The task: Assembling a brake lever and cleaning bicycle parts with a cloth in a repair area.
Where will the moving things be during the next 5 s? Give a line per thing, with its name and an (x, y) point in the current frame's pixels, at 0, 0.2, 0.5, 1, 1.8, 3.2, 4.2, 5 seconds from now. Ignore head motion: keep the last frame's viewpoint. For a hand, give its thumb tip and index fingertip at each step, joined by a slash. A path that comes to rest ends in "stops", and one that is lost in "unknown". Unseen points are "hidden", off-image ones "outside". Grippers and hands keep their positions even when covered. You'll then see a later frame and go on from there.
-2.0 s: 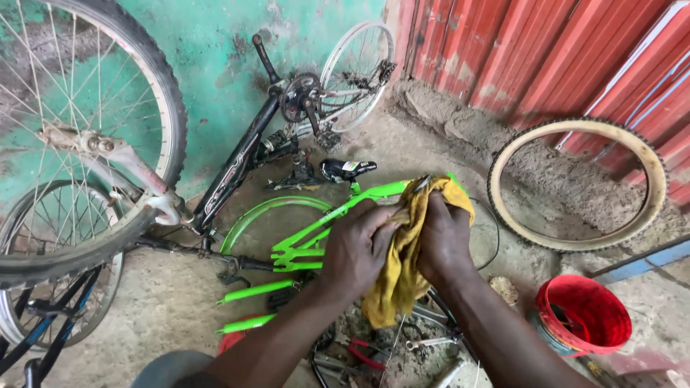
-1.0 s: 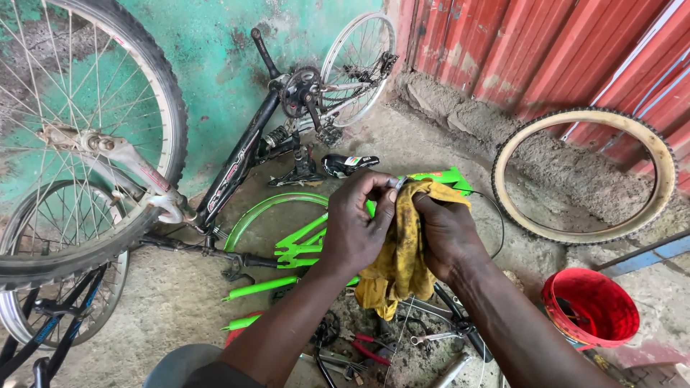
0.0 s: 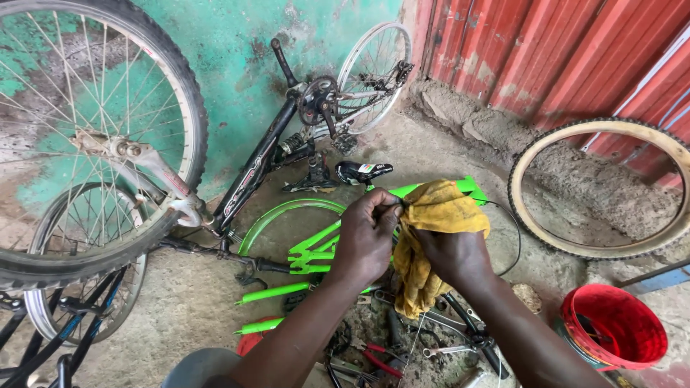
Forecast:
stained yellow cloth: (429, 235) (427, 237) (420, 260) (413, 250) (373, 241) (406, 243) (398, 270) (401, 274)
small metal ring: (401, 204) (369, 201) (366, 199) hidden hidden (366, 180) (395, 207) (418, 196)
left hand: (400, 210)/(404, 212) (367, 203)/(374, 201) (354, 199)/(362, 198) (370, 198)/(380, 196) (319, 149)/(333, 156) (359, 183)/(368, 185) (393, 209)/(395, 213) (385, 192)/(388, 183)
right hand: (416, 226)/(420, 216) (423, 206)/(422, 195) (416, 198)/(410, 196) (397, 210)/(405, 221) (416, 219)/(404, 225) (418, 209)/(430, 200) (399, 221)/(404, 224) (421, 199)/(424, 206)

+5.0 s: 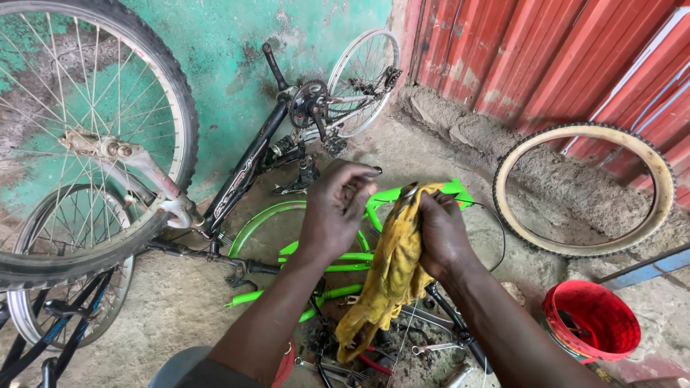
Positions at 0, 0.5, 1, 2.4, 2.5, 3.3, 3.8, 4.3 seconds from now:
stained yellow cloth: (392, 267) (390, 267) (397, 265) (399, 257) (399, 253) (391, 262) (391, 263) (395, 255)
small metal ring: (408, 191) (397, 194) (391, 195) (388, 196) (383, 195) (385, 195) (385, 203) (372, 185)
left hand: (376, 186)/(379, 177) (390, 200)/(397, 194) (386, 200)/(392, 197) (384, 205)/(386, 204) (378, 201)/(381, 200) (384, 209)/(384, 195) (383, 205)/(386, 198) (372, 193)/(368, 170)
right hand: (411, 193)/(414, 200) (396, 199)/(407, 205) (399, 213)/(404, 220) (394, 204)/(405, 221) (396, 201)/(401, 211) (392, 206)/(398, 225) (388, 210)/(386, 222) (438, 191)/(408, 198)

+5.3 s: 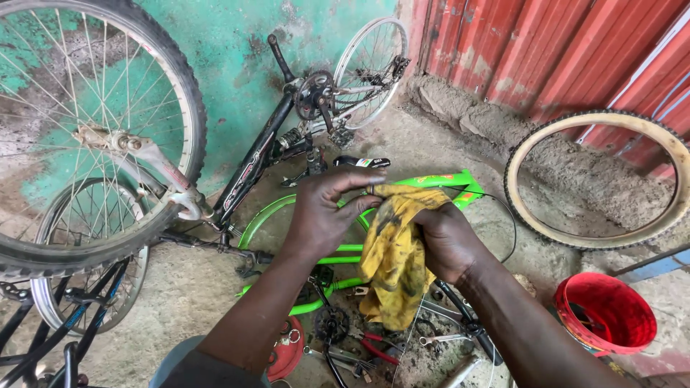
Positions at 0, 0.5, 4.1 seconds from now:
stained yellow cloth: (397, 250) (412, 254) (534, 240)
small metal ring: (369, 190) (382, 195) hidden
left hand: (380, 202)/(382, 180) (378, 203)/(380, 186) (418, 355)/(413, 321)
right hand: (408, 205)/(396, 198) (422, 215)/(409, 214) (638, 199)/(635, 200)

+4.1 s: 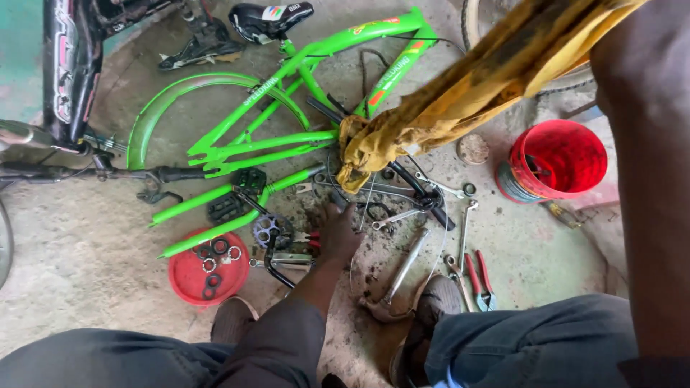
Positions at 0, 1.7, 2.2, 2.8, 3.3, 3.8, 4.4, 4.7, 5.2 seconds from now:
stained yellow cloth: (485, 86) hidden (506, 100) (452, 92) (463, 92) (493, 96) (449, 91) (537, 25) (347, 85)
left hand: (362, 236)/(353, 204) (346, 231)/(328, 228) (351, 223)/(346, 222) (433, 161)/(433, 166) (376, 172)/(382, 173) (434, 226)/(421, 228) (400, 62)/(389, 45) (363, 97)/(370, 80) (324, 72)/(303, 64)

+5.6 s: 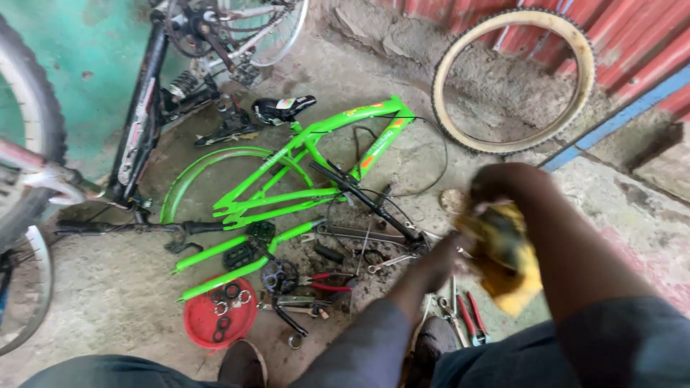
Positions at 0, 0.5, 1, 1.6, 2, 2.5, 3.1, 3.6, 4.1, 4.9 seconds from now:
stained yellow cloth: (500, 253) (496, 279) (496, 279) (496, 279) (496, 279) (496, 279) (496, 279) (496, 279) hidden hidden
green bicycle fork: (246, 254) (246, 254) (246, 254) (246, 254) (246, 254) (246, 254) (246, 254) (246, 254) (246, 254) (197, 244)
loose black pedal: (239, 257) (239, 257) (239, 257) (239, 257) (239, 257) (239, 257) (239, 257) (239, 257) (239, 257) (227, 271)
crank with chainring and pedal: (278, 276) (278, 276) (278, 276) (278, 276) (278, 276) (278, 276) (278, 276) (278, 276) (262, 283) (293, 276)
left hand: (470, 234)/(463, 242) (368, 196)/(366, 188) (263, 204)/(260, 194) (257, 208)/(253, 206) (236, 212)/(232, 205) (234, 212)/(233, 208) (237, 211)/(233, 208) (237, 217)/(232, 209) (189, 214)/(182, 211) (221, 272)/(210, 271)
right hand: (469, 212)/(478, 195) (407, 209)/(409, 202) (350, 212)/(346, 218) (360, 214)/(355, 212) (361, 208)/(355, 206) (356, 207)/(351, 205) (348, 221)/(356, 221) (305, 249)/(307, 242) (258, 270)/(267, 263) (277, 237)/(281, 239)

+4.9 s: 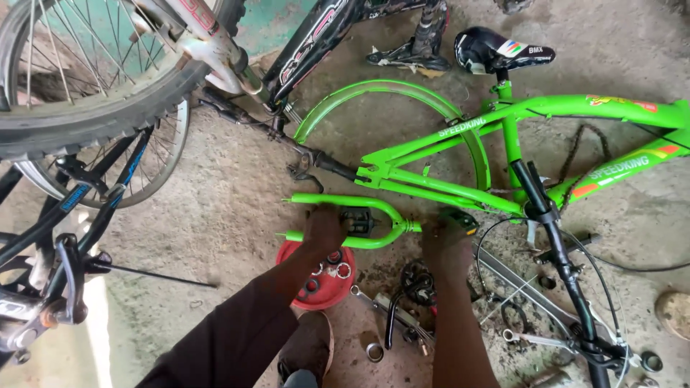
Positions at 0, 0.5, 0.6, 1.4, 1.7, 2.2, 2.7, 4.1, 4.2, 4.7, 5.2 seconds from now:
green bicycle fork: (372, 221) (378, 218) (376, 218) (340, 232) (356, 235) hidden hidden hidden hidden hidden hidden
loose black pedal: (354, 221) (333, 169) (317, 160) (319, 181) stops
left hand: (349, 221)/(338, 212) (322, 187)/(313, 181) (299, 176)/(299, 175) (324, 236)/(321, 222) (326, 209)/(311, 201) (648, 143)/(607, 191) (511, 178)/(548, 245) (541, 146)/(483, 128) (536, 114)/(488, 146) (616, 92)/(576, 82) (631, 170)/(593, 201)
right hand: (430, 225)/(432, 228) (413, 236)/(415, 234) (405, 242)/(407, 240) (362, 258)/(355, 256) (345, 239)/(321, 250) outside outside/(616, 312) outside/(514, 263) outside/(520, 267) outside outside

